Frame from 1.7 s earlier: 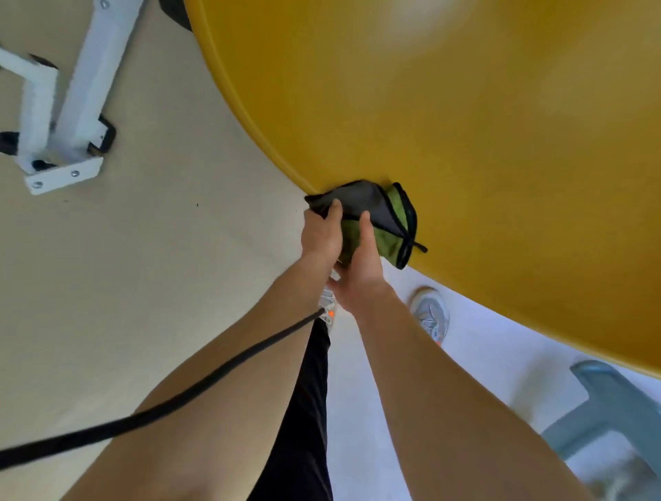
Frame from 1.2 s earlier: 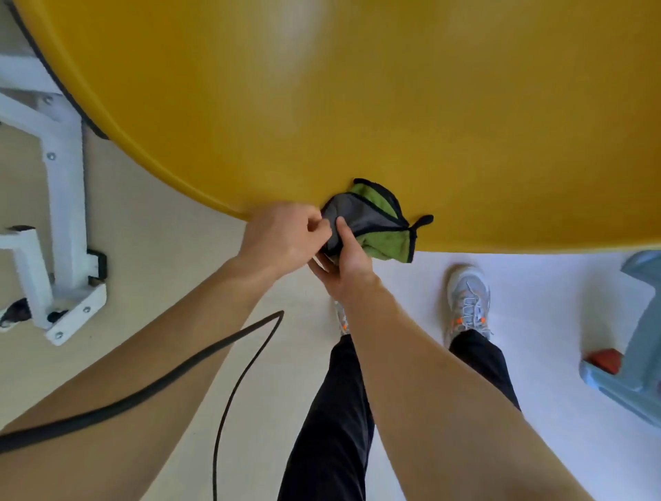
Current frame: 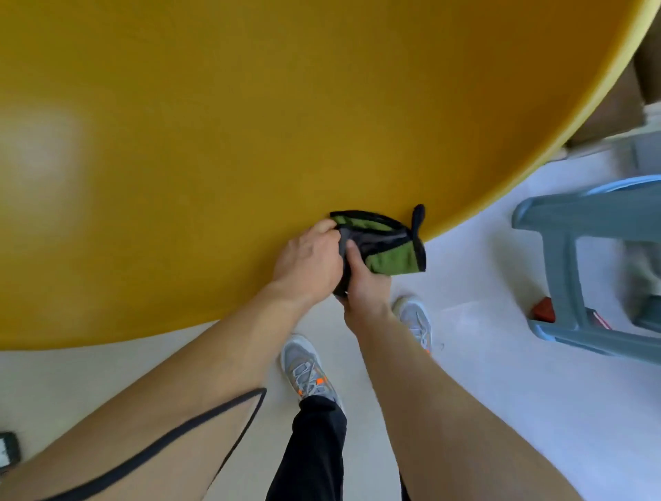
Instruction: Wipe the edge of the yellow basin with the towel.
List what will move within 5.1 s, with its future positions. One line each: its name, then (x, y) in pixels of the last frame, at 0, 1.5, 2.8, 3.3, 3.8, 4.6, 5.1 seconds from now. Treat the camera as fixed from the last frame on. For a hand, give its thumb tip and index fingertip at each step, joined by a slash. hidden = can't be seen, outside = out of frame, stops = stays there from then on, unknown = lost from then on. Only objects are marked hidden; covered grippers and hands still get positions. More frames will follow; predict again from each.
green and grey towel: (378, 246) outside outside outside outside outside outside
left hand: (330, 244)/(334, 236) (490, 131)/(494, 99) outside outside outside outside outside
right hand: (344, 237)/(348, 247) outside outside outside outside outside outside

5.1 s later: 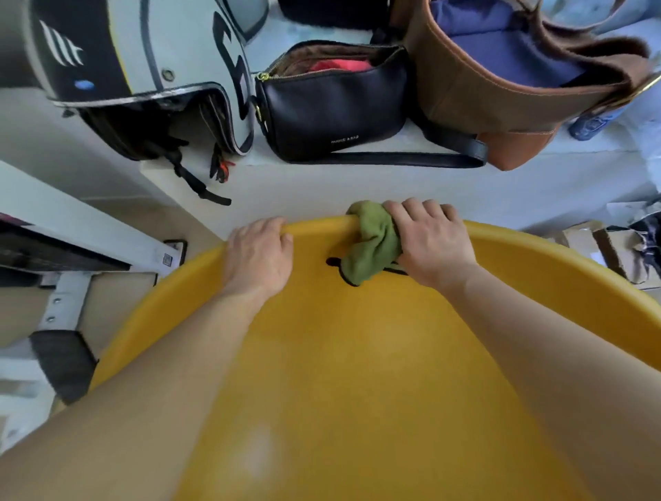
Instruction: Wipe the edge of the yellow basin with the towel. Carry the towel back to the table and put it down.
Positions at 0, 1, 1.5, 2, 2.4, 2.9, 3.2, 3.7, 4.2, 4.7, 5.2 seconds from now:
green and grey towel: (372, 242) (121, 332) (228, 269) (458, 246) (562, 360) hidden hidden hidden hidden hidden hidden
left hand: (286, 231)/(278, 219) (68, 358)/(95, 340) (123, 351)/(98, 337) (340, 302)/(322, 254) (621, 481)/(527, 327) unknown
right hand: (403, 244)/(392, 208) (133, 346)/(126, 314) (236, 267)/(237, 234) (520, 286)/(516, 239) (573, 370)/(574, 341) unknown

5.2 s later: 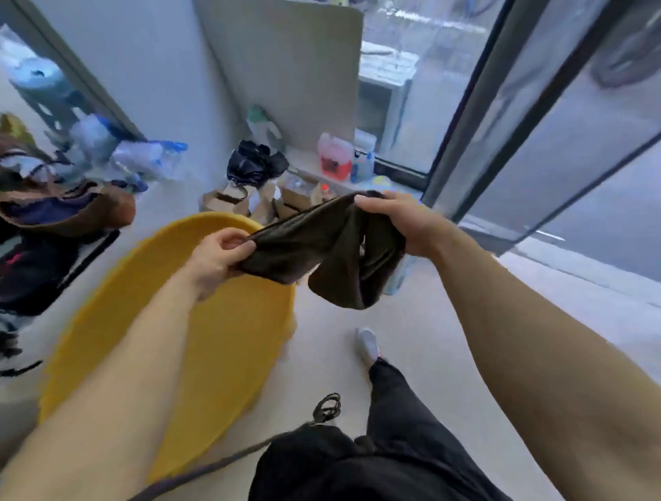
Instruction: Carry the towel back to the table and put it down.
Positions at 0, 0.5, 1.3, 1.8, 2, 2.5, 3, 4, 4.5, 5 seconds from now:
green and grey towel: (330, 248) (656, 444) outside hidden hidden hidden hidden hidden hidden hidden
left hand: (256, 245)/(253, 242) outside outside unknown
right hand: (354, 204)/(351, 211) outside outside unknown

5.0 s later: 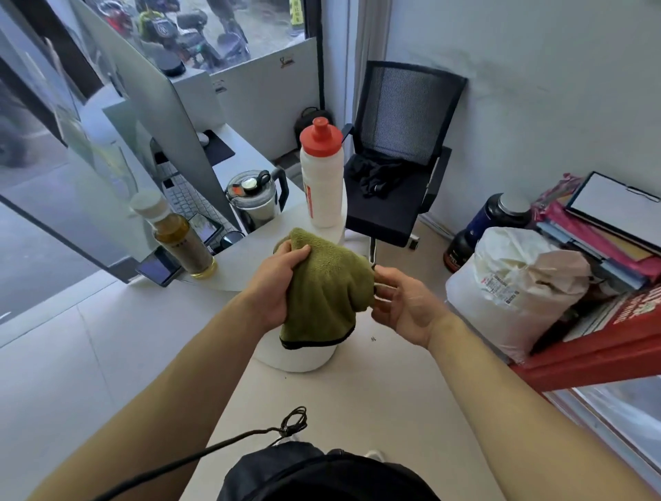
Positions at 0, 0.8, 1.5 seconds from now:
green and grey towel: (324, 289) (307, 302) (265, 243)
left hand: (310, 248)/(315, 240) (288, 325)/(280, 282) (258, 265)/(255, 235)
right hand: (371, 270)/(361, 281) (315, 299)/(320, 291) (281, 250)/(286, 214)

